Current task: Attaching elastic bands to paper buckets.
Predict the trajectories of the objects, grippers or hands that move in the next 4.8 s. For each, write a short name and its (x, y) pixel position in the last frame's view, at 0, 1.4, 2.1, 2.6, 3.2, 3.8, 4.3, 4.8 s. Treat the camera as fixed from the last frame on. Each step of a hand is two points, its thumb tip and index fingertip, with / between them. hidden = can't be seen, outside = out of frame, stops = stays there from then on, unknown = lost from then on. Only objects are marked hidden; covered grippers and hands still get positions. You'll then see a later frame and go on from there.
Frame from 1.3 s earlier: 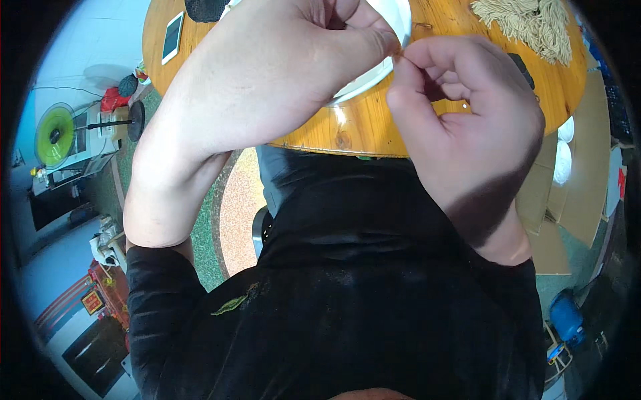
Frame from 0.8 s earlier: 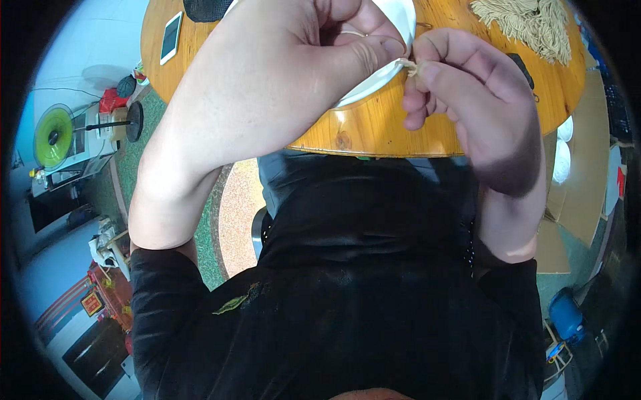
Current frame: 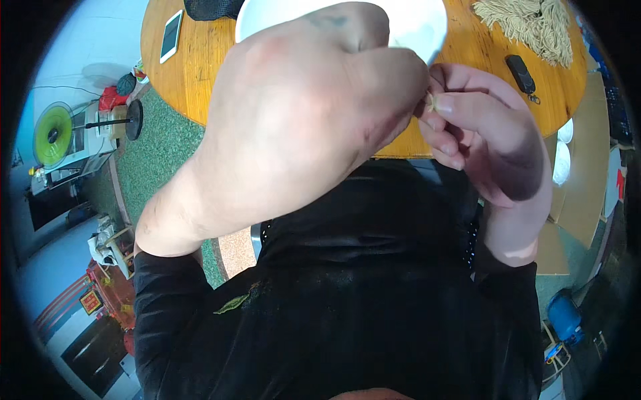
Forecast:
orange paper bucket: (346, 20) (353, 17) (357, 15) (355, 12) (371, 18) (374, 29) (355, 20) (361, 28)
beige elastic band: (430, 101) (424, 89) (423, 82) (421, 74) (412, 73) (425, 81) (438, 65) (445, 60)
left hand: (400, 84)/(408, 74) (394, 89)/(405, 74) (387, 90)/(389, 71) (373, 74)/(372, 63) (382, 70)/(399, 58) (407, 78)/(427, 53) (401, 106)/(403, 79) unknown
right hand: (440, 103)/(423, 106) (440, 103)/(441, 100) (443, 92)/(438, 86) (451, 88)/(451, 76) (445, 78)/(444, 59) (431, 88)/(424, 75) (443, 78)/(436, 71) (457, 65)/(447, 52)

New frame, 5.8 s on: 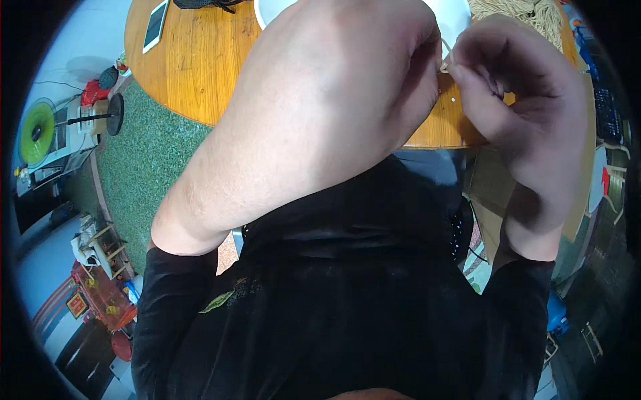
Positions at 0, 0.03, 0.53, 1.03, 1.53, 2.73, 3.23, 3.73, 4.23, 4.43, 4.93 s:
orange paper bucket: (363, 20) (362, 20) (364, 18) (374, 17) (373, 13) (364, 2) hidden hidden hidden hidden hidden
beige elastic band: (446, 58) (445, 60) (452, 58) (464, 70) (456, 69) outside hidden hidden hidden hidden hidden
right hand: (466, 72)/(458, 48) (464, 76)/(457, 51) (456, 65)/(462, 55) (449, 83)/(469, 68) (465, 80)/(477, 66) (485, 169)/(528, 13) unknown

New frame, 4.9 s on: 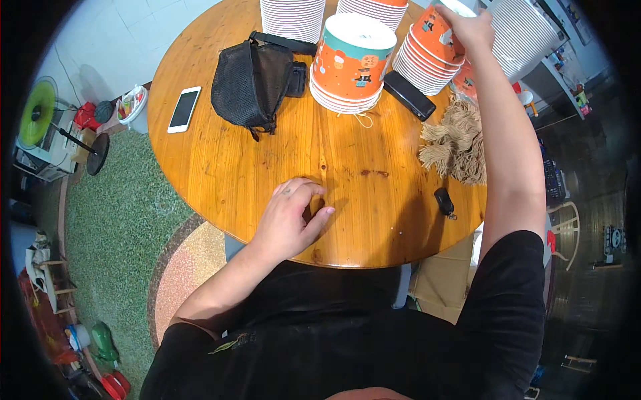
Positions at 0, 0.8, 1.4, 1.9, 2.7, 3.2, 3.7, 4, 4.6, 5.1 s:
orange paper bucket: (441, 32) (385, 148) (331, 203) (326, 201) (340, 200) (312, 183) (296, 167) stops
beige elastic band: hidden hidden hidden hidden hidden hidden hidden hidden (445, 165) (387, 265)
left hand: (327, 211)/(320, 191) (340, 251)/(307, 179) (314, 259)/(311, 231) (301, 263)/(306, 260) (292, 244)/(283, 206) (311, 242)/(319, 223) (318, 228)/(317, 223) (322, 226)/(322, 222) (325, 228)/(326, 210) (380, 275)/(395, 245)
right hand: (437, 8)/(483, 12) (450, 184)/(416, 144) (367, 256)/(372, 151) (335, 266)/(376, 158) (336, 250)/(366, 180) (313, 253)/(369, 167) (367, 205)/(381, 170) (475, 149)/(478, 141) (448, 169)/(453, 169) (387, 265)/(393, 263)

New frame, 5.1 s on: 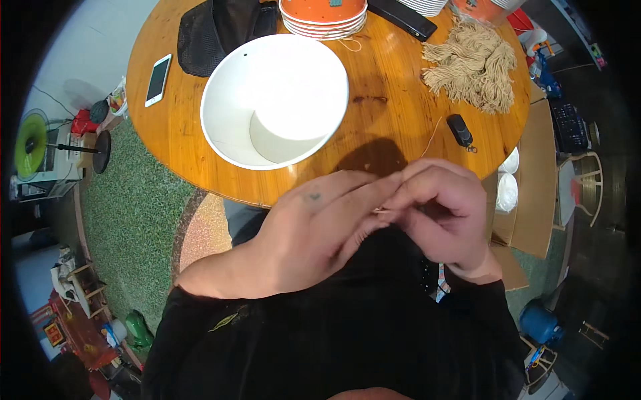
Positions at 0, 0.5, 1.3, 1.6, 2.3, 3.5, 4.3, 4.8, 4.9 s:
orange paper bucket: (274, 102) (274, 102) (274, 102) (274, 102) (274, 102) (293, 118) (301, 110) (283, 101) (280, 99)
beige elastic band: (386, 208) (362, 206) (329, 199) (324, 195) (322, 200) (320, 160) (317, 155) (317, 166) (316, 166)
left hand: (379, 222)/(392, 180) (336, 221)/(341, 216) (321, 201)/(320, 206) (324, 224)/(323, 184) (319, 204)/(316, 198) (319, 127)/(327, 115) (297, 146)/(302, 139) (280, 143)/(283, 137) (281, 146)/(284, 138)
right hand: (386, 209)/(393, 206) (382, 198)/(385, 196) (328, 212)/(331, 196) (332, 202)/(338, 197) (327, 209)/(327, 196) (317, 164)/(329, 162) (316, 162)/(327, 159) (325, 183)/(334, 178) (324, 186)/(332, 180)

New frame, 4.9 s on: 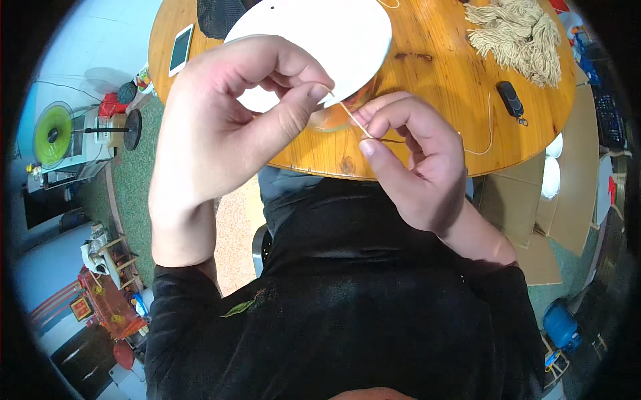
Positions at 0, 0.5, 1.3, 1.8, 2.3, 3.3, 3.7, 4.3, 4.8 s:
orange paper bucket: (312, 55) (319, 51) (338, 53) (343, 56) (351, 64) (345, 69) stops
beige elastic band: (355, 119) (370, 124) (372, 114) (363, 111) (379, 113) (395, 123) (391, 132) (369, 133) (367, 132)
left hand: (311, 94)/(315, 86) (351, 119)/(353, 110) (351, 134)/(361, 85) (354, 132)/(364, 76) (354, 132)/(352, 70) (365, 157)/(367, 135) (366, 148)/(369, 133) (347, 137)/(348, 129) (333, 128)/(334, 122)
right hand: (364, 144)/(374, 138) (375, 137)/(375, 132) (390, 112)/(386, 103) (381, 102)/(369, 88) (386, 143)/(390, 124) (403, 131)/(402, 127) (401, 143)/(393, 135) (392, 137)/(387, 106) (401, 125)/(381, 99)

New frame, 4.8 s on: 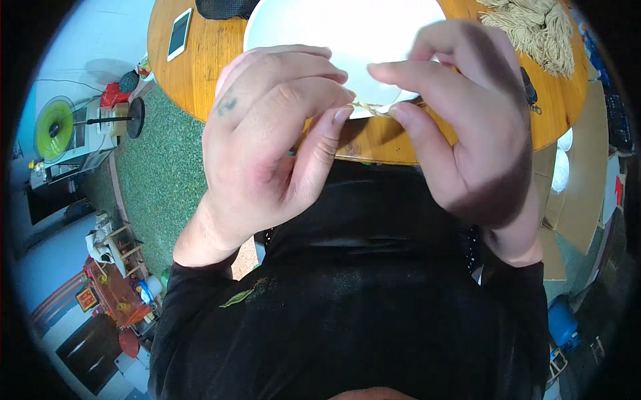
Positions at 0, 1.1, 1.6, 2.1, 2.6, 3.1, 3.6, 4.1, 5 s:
orange paper bucket: (349, 42) (328, 58) (335, 51) (320, 49) (326, 47) (329, 26) (328, 19) (334, 14) (333, 24)
beige elastic band: (373, 109) (359, 124) (362, 121) (359, 117) (377, 106) (397, 95) (400, 78) (395, 66) (394, 57)
left hand: (335, 104)/(336, 97) (309, 118)/(305, 111) (323, 163)/(324, 151) (325, 165)/(328, 156) (312, 146)/(325, 131) (369, 115)/(386, 79) (371, 85)/(373, 40) (360, 65)/(359, 26) (354, 69)/outside
right hand: (411, 102)/(388, 72) (394, 124)/(382, 116) (414, 106)/(407, 104) (408, 88)/(403, 80) (363, 142)/(362, 134) (372, 127)/(383, 124) (377, 130)/(390, 116) (402, 105)/(399, 88) (399, 80)/(381, 63)

